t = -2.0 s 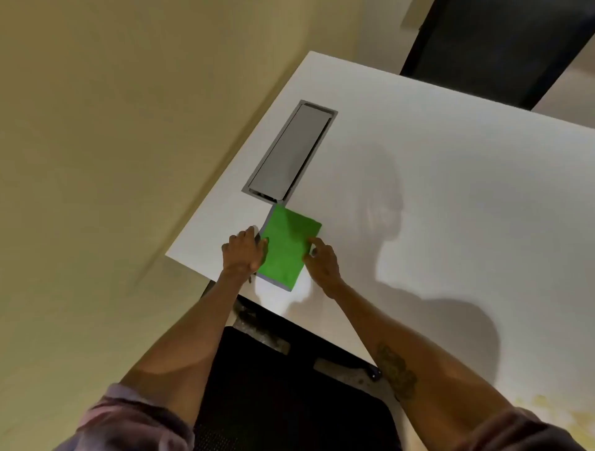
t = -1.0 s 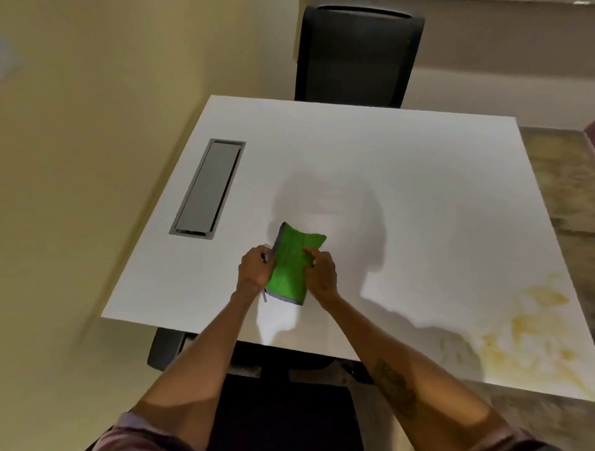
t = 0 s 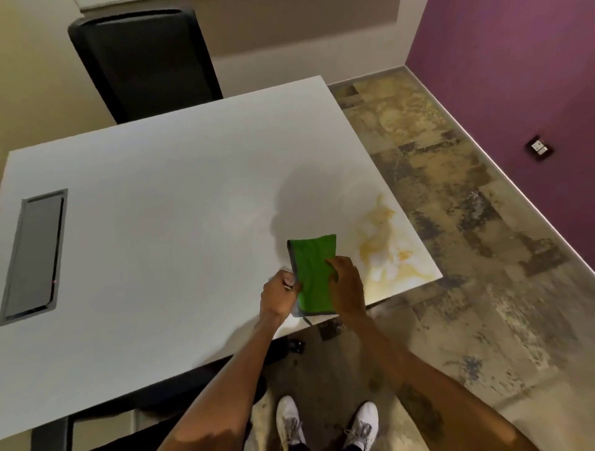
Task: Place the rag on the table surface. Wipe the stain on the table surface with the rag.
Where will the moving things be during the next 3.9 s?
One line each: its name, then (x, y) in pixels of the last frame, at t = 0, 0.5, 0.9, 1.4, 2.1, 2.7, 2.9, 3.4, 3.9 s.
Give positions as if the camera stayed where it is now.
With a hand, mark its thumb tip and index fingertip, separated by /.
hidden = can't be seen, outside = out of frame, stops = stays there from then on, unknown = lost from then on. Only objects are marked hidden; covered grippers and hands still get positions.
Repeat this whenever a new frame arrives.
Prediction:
green and gray rag: (313, 275) (314, 291) (314, 296) (316, 298) (318, 297) (323, 293) (322, 278) (338, 294) (338, 291)
left hand: (299, 285)/(296, 285) (299, 301)/(290, 305) (301, 305)/(291, 314) (267, 266)/(272, 263) (281, 265)/(279, 250) (281, 263)/(280, 245) (281, 261)/(280, 246) (281, 263)/(279, 248) (280, 259)/(278, 251)
right hand: (336, 275)/(327, 260) (336, 290)/(331, 275) (333, 296)/(332, 281) (284, 292)/(299, 265) (301, 294)/(309, 269) (305, 290)/(312, 267) (308, 272)/(310, 252) (326, 294)/(326, 269) (329, 291)/(328, 269)

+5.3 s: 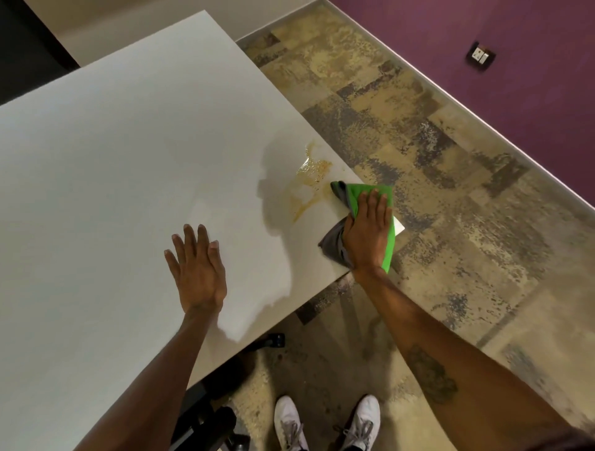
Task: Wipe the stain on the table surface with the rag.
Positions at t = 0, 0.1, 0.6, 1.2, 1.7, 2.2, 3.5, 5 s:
green and gray rag: (361, 226) (346, 242) (304, 272) (360, 213) (326, 167) (313, 168) (267, 316) hidden
left hand: (210, 245)/(196, 229) (210, 244)/(196, 229) (208, 245)/(196, 229) (210, 244)/(197, 228) (211, 242)/(199, 225) (210, 240)/(197, 224) (195, 251)/(196, 236) (208, 253)/(203, 235)
right hand: (352, 214)/(368, 195) (336, 233)/(352, 212) (295, 271)/(298, 241) (352, 200)/(369, 180) (316, 156)/(323, 135) (299, 159)/(297, 135) (246, 317)/(226, 302) unknown

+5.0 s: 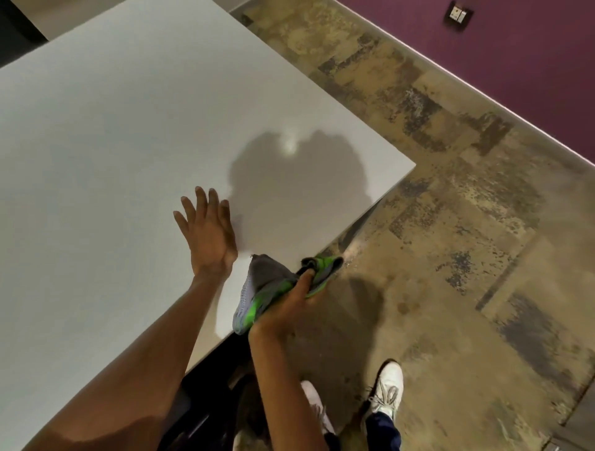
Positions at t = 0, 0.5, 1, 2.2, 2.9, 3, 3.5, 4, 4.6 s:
green and gray rag: hidden hidden (388, 168) (321, 112) (333, 122) (341, 129) (390, 174) (364, 213) (289, 295)
left hand: (218, 207)/(209, 192) (226, 201)/(213, 189) (227, 199)/(215, 189) (231, 199)/(217, 181) (224, 198)/(214, 184) (223, 197)/(212, 185) (225, 198)/(216, 186) (225, 202)/(216, 185) (226, 215)/(212, 195)

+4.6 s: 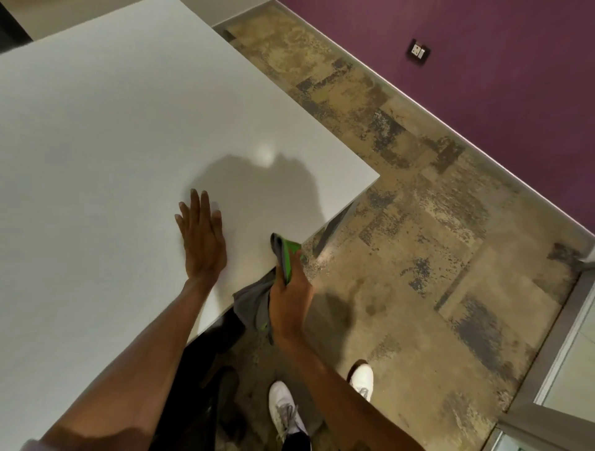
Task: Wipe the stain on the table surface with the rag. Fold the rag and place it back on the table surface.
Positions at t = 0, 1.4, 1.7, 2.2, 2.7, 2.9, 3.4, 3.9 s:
green and gray rag: (270, 286) (262, 184) (238, 186) (145, 230) outside outside outside outside
left hand: (212, 214)/(199, 196) (255, 151)/(261, 164) (208, 157)/(218, 150) (81, 224)/(109, 219) outside outside outside outside
right hand: (281, 271)/(298, 247) (287, 125)/(269, 118) (269, 140)/(260, 156) (167, 187)/(154, 174) outside outside outside outside

